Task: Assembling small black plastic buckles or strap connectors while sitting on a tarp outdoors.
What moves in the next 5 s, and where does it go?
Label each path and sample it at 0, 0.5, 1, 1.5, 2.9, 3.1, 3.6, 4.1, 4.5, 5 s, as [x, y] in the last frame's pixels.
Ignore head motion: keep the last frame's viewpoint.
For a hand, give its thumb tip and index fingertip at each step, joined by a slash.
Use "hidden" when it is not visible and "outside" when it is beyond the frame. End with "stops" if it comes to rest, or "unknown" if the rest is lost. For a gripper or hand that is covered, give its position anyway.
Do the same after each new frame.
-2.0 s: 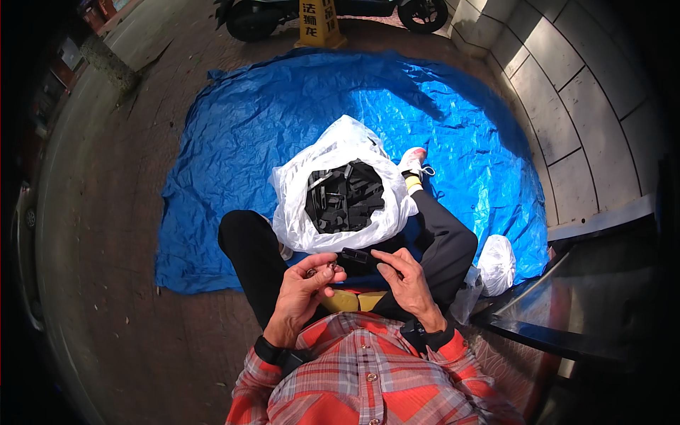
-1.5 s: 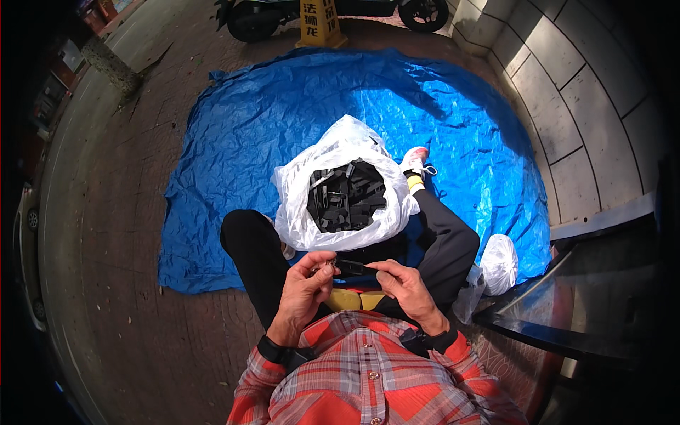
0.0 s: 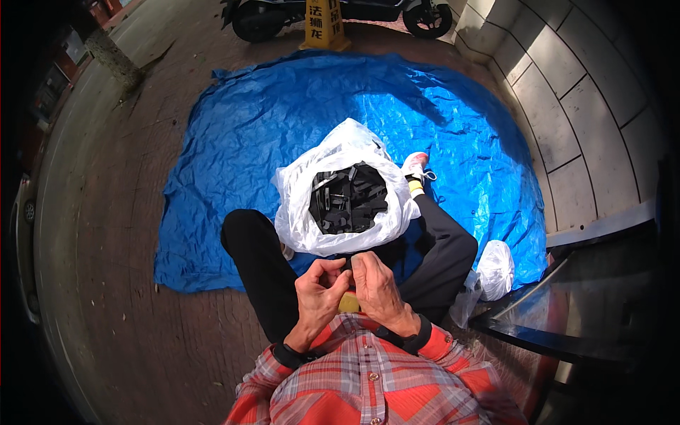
black strap: [348, 262] [357, 264] [359, 267] [361, 269] [360, 275] [355, 282] [353, 283] [348, 273] [349, 274] [350, 282]
left hand: [351, 273]/[344, 263] [352, 277]/[347, 267] [347, 269]/[345, 273] [347, 274]/[347, 274] [349, 280]/[352, 274] [353, 282]/[357, 277] [357, 280]/[363, 276] [357, 288]/[360, 271] [363, 283]/[362, 274] [364, 288]/[364, 275]
right hand: [351, 262]/[357, 262] [361, 256]/[354, 266] [358, 260]/[359, 266] [362, 262]/[361, 271] [357, 299]/[362, 286] [361, 283]/[374, 280] [362, 285]/[370, 283] [365, 279]/[360, 286] [368, 272]/[359, 271] [370, 279]/[375, 271]

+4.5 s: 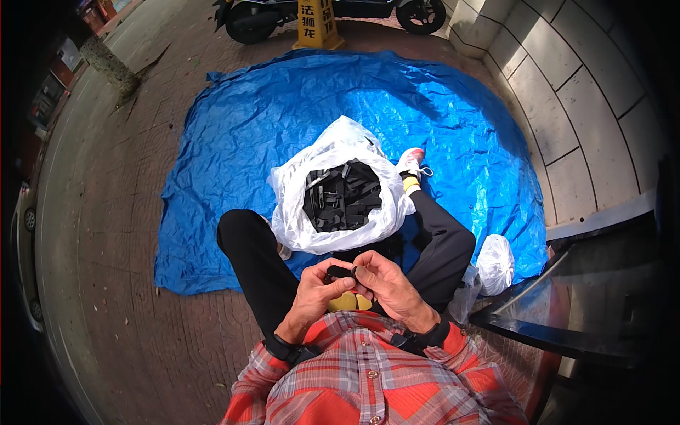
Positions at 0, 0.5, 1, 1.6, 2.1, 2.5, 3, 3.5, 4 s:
black strap: [341, 272] [343, 280] [353, 269] [401, 266] hidden hidden hidden hidden hidden
black strap: hidden hidden hidden hidden hidden [370, 219] [350, 267] [346, 279] [337, 289]
small metal buckle: hidden hidden hidden hidden hidden hidden [331, 262] [350, 279] [349, 289]
left hand: [355, 281]/[354, 272] [357, 286]/[357, 273] [364, 285]/[355, 278] [341, 277]/[347, 270] [327, 269]/[332, 268] [320, 261]/[323, 259] [330, 267]/[331, 253] [346, 287]/[347, 271] [346, 298]/[346, 280]
right hand: [360, 269]/[352, 270] [362, 277]/[368, 269] [364, 272]/[360, 282] [401, 248]/[401, 250] [348, 198]/[354, 192] [364, 208]/[361, 204] [365, 281]/[360, 263] [354, 287]/[354, 270] [354, 289]/[352, 293]

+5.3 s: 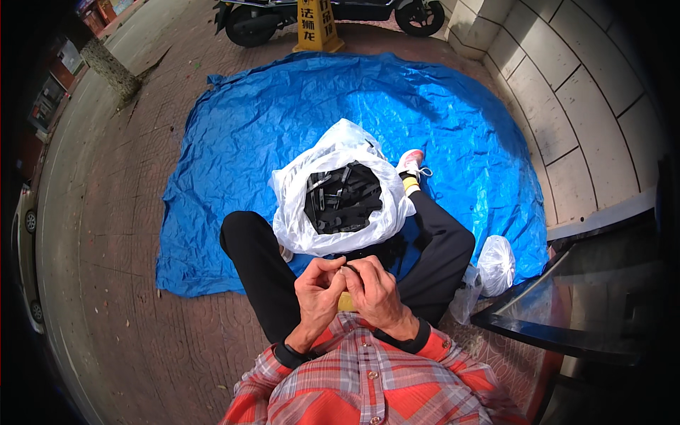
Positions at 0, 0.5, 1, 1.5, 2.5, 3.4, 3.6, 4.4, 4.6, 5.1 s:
black strap: [345, 265] [358, 263] [357, 265] [357, 268] [350, 280] [351, 267] [351, 274] [343, 284] stops
left hand: [344, 271]/[344, 262] [351, 275]/[351, 264] [344, 270]/[344, 267] [344, 273]/[343, 271] [350, 278]/[348, 274] [346, 275]/[349, 269] [347, 275]/[348, 275] [354, 290]/[350, 278] [357, 294]/[352, 280] [361, 299]/[359, 286]
right hand: [347, 271]/[354, 268] [360, 258]/[358, 265] [357, 261]/[355, 271] [361, 262]/[357, 272] [355, 285]/[358, 280] [369, 271]/[366, 284] [364, 278]/[362, 287] [363, 277]/[358, 280] [363, 284]/[365, 280] [360, 286]/[359, 289]

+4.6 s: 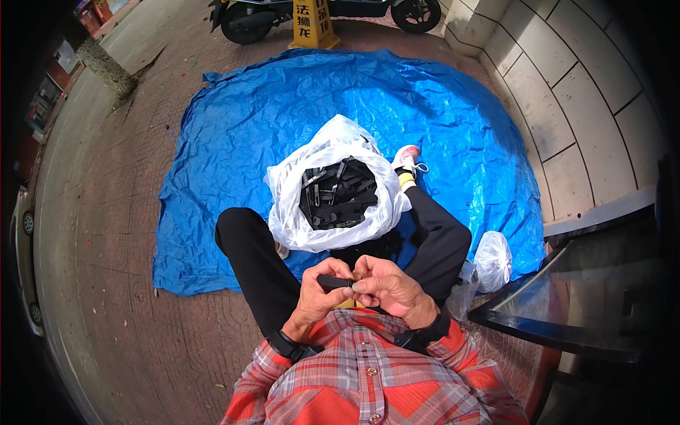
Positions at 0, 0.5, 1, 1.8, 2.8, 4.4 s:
black strap: [338, 282] [342, 281] [358, 281] [395, 277] hidden hidden
left hand: [352, 290]/[348, 276] [357, 295]/[355, 283] [361, 283]/[363, 268] [341, 271]/[345, 264] [301, 270]/[304, 265] [322, 263]/[328, 254]
right hand: [359, 280]/[361, 276] [356, 282]/[355, 285] [360, 279]/[366, 286] [389, 261]/[387, 265] [341, 197]/[341, 187] [364, 267]/[359, 260]

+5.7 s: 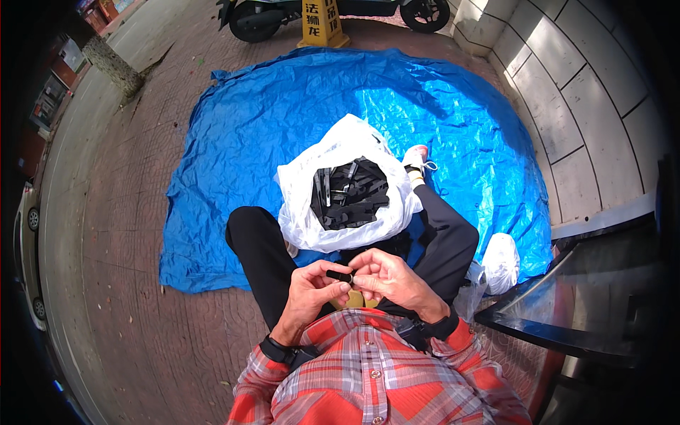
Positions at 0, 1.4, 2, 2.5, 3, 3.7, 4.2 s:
black strap: [340, 276] [360, 263] [361, 270] [364, 270] [366, 269] [364, 271] [357, 269]
left hand: [347, 288]/[347, 272] [356, 273]/[352, 265] [349, 275]/[351, 271] [354, 275]/[361, 268] [358, 273]/[363, 266] [356, 275]/[360, 269] [355, 275]/[357, 260]
right hand: [358, 276]/[355, 275] [366, 253]/[361, 264] [368, 260]/[363, 270] [372, 260]/[370, 270] [374, 259]/[369, 269] [373, 264]/[370, 271] [366, 275]/[373, 266]

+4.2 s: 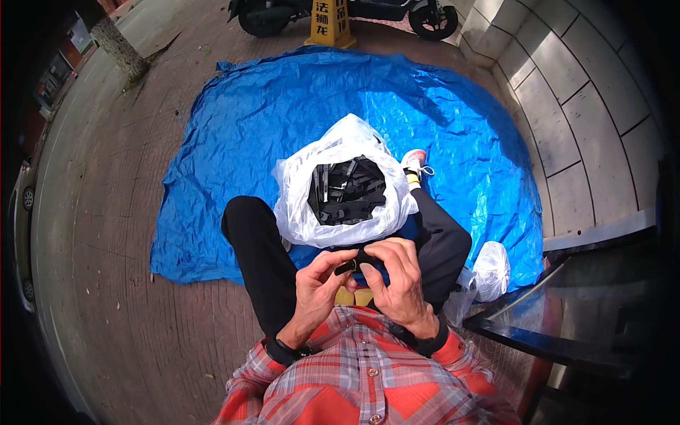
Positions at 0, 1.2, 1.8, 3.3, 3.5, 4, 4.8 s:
black strap: [353, 262] [339, 266] [346, 273] [396, 300] hidden hidden hidden
clear plastic bag of buckles: [459, 302] [459, 302] [459, 302] [459, 302] [459, 302] [459, 302] [480, 298]
left hand: [350, 269]/[353, 254] [351, 279]/[349, 269] [355, 286]/[354, 274] [333, 251]/[337, 252] [333, 256]/[336, 256] [367, 263]/[365, 263] [366, 285]/[366, 283]
right hand: [362, 269]/[369, 261] [362, 268]/[351, 266] [363, 277]/[364, 270] [390, 270]/[387, 268] [383, 259]/[383, 254] [434, 310]/[472, 301] [510, 282]/[506, 289]

